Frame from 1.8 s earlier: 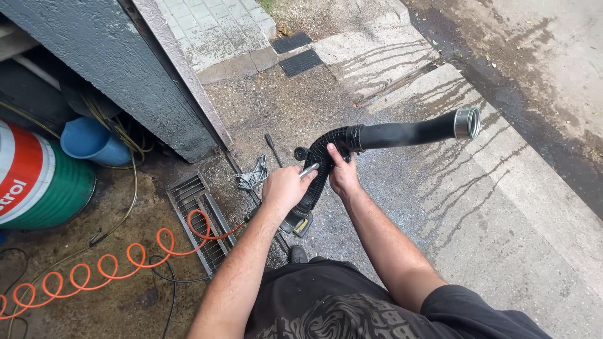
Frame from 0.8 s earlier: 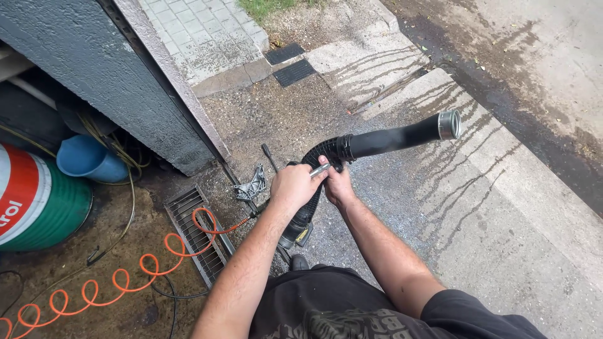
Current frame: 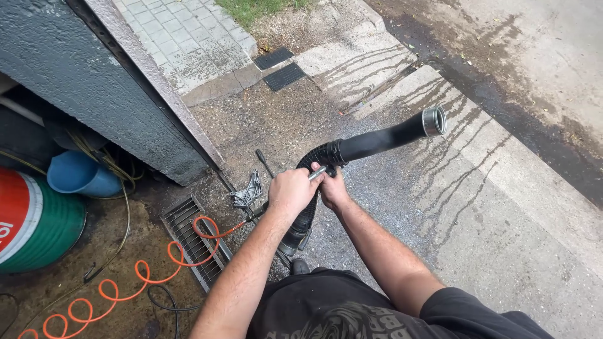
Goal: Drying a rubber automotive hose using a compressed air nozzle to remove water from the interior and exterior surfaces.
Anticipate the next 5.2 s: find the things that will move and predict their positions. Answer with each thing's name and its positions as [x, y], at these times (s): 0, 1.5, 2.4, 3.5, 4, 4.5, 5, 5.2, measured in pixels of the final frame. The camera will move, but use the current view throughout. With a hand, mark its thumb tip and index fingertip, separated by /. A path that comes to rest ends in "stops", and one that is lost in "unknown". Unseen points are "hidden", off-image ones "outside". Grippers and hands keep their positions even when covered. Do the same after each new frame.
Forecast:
black rubber automotive hose: [322, 154] [319, 162] [314, 178] [320, 170] [337, 179] [352, 170] [338, 176] [335, 182]
metal air blow gun with orange coiled line: [312, 175] [309, 183] [298, 194] [276, 217] [268, 233] [267, 237] [309, 216] [317, 217]
left hand: [316, 179]/[307, 184] [316, 185]/[306, 193] [309, 195]/[298, 204] [284, 221]/[278, 229] [284, 235]/[275, 247] [282, 243]/[270, 250] [319, 217]/[308, 221] [326, 219]/[315, 222]
right hand: [312, 162]/[318, 158] [309, 168]/[316, 169] [307, 187]/[312, 183] [316, 170]/[319, 167] [356, 163]/[331, 176] [371, 162]/[342, 172] [353, 167]/[320, 182] [350, 173]/[322, 190]

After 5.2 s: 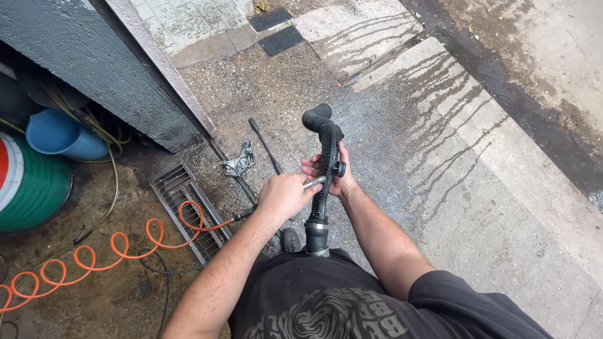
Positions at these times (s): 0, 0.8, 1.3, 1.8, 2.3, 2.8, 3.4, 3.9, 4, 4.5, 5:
black rubber automotive hose: [329, 151] [330, 150] [329, 149] [328, 147] [324, 144] [323, 145] [321, 146] [317, 146] stops
metal air blow gun with orange coiled line: [308, 185] [312, 182] [310, 199] [304, 186] [310, 176] [310, 175] [306, 170] [294, 145] [293, 145] [294, 141] [276, 125]
left hand: [317, 187]/[306, 189] [319, 188]/[305, 189] [319, 206]/[304, 206] [312, 192]/[301, 193] [317, 182]/[302, 184] [317, 180]/[304, 183] [314, 175]/[300, 178] [300, 148]/[287, 154] [302, 148]/[290, 154] [304, 145]/[289, 152] [285, 131]/[275, 140]
right hand: [344, 142]/[315, 159] [337, 141]/[318, 161] [335, 139]/[318, 160] [336, 143]/[318, 162] [331, 143]/[317, 161] [330, 147]/[318, 165] [326, 148]/[314, 163] [316, 157]/[311, 169] [311, 159]/[310, 170] [304, 167]/[310, 182] [314, 174]/[317, 183]

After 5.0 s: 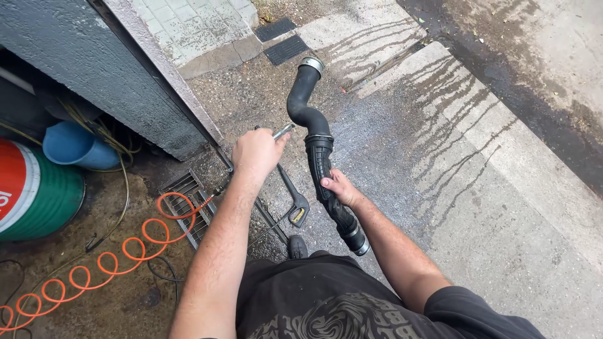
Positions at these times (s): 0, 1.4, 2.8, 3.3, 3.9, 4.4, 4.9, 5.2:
black rubber automotive hose: [319, 158] [363, 153] [350, 154] [347, 155] [338, 151] [327, 148] [322, 183] [314, 165]
metal air blow gun with orange coiled line: [279, 135] [328, 191] [327, 198] [343, 187] [338, 190] [309, 171] [287, 187] [284, 180]
left hand: [288, 141]/[278, 149] [337, 194]/[323, 199] [333, 202]/[322, 205] [348, 191]/[332, 192] [335, 197]/[325, 196] [316, 174]/[305, 181] [299, 197]/[292, 192] [297, 174]/[288, 175]
right hand: [318, 182]/[321, 191] [383, 147]/[353, 174] [370, 148]/[342, 172] [367, 143]/[339, 168] [349, 146]/[331, 170] [331, 139]/[318, 159] [307, 184]/[316, 181] [317, 172]/[315, 176]

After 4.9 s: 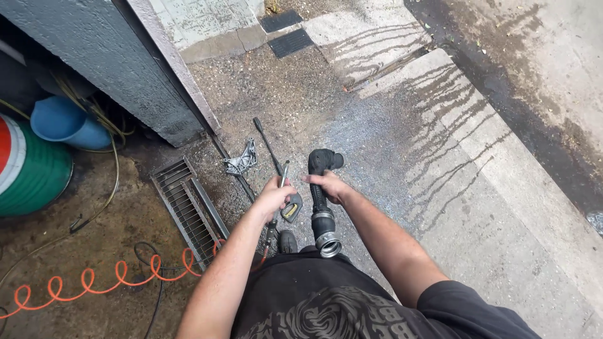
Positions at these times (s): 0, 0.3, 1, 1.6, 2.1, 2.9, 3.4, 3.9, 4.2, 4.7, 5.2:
black rubber automotive hose: [318, 179] [311, 160] [307, 150] [311, 141] [308, 142] [294, 147] [292, 151] stops
metal air blow gun with orange coiled line: [283, 181] [280, 173] [297, 173] [293, 199] [294, 183] [315, 167] [316, 174] [312, 172] stops
left hand: [294, 192]/[287, 185] [294, 168]/[285, 169] [311, 184]/[302, 176] [304, 201]/[294, 209] [302, 186]/[293, 194] [320, 172]/[308, 175] [318, 180]/[309, 180] [316, 176]/[304, 178] [314, 178]/[302, 180] stops
right hand: [303, 179]/[312, 177] [315, 168]/[311, 171] [310, 168]/[308, 185] [332, 154]/[311, 171] [306, 158]/[310, 173] [306, 174]/[307, 179] [317, 178]/[308, 187] [308, 177]/[307, 185] [309, 174]/[305, 185] [311, 178]/[305, 184] [312, 179]/[306, 183]

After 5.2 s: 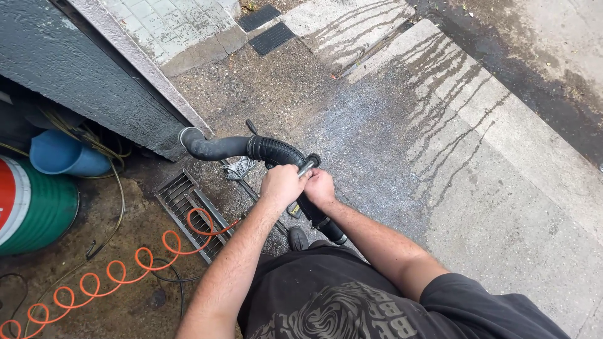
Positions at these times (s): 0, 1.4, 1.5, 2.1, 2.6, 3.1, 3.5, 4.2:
black rubber automotive hose: [283, 153] [300, 138] [297, 136] [303, 132] [302, 127] [304, 126] [304, 129] [324, 151]
metal air blow gun with orange coiled line: [303, 169] [269, 172] [270, 171] [297, 217] [302, 216] [303, 212] [288, 209] [253, 218]
left hand: [309, 176]/[298, 179] [280, 172]/[273, 190] [284, 170]/[274, 188] [306, 218]/[293, 229] [314, 220]/[301, 227] [313, 216]/[300, 219] [297, 213]/[289, 208] [254, 230]/[245, 221]
right hand: [308, 173]/[303, 178] [304, 159]/[312, 167] [302, 157]/[311, 165] [301, 151]/[310, 161] [304, 145]/[312, 157] [306, 144]/[313, 157] [303, 150]/[311, 161] [320, 163]/[331, 171]

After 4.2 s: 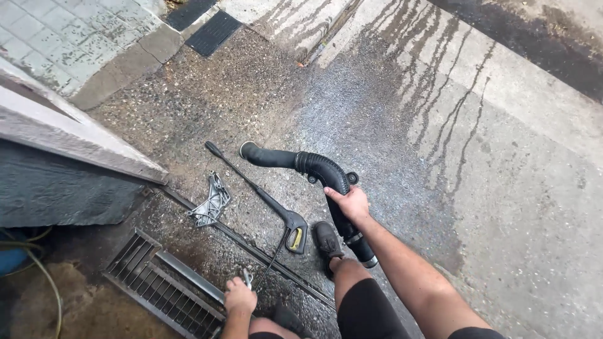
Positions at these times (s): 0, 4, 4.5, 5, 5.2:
black rubber automotive hose: [325, 169] [394, 174] [398, 174] [402, 187] [388, 187]
metal air blow gun with orange coiled line: [248, 280] [251, 230] stops
black pressure washer gun: [271, 202] hidden [229, 164] [277, 112] [308, 158]
right hand: [325, 189]/[340, 194] [398, 201]/[413, 202] [401, 203]/[417, 206] [400, 203]/[416, 210] [387, 204]/[402, 208]

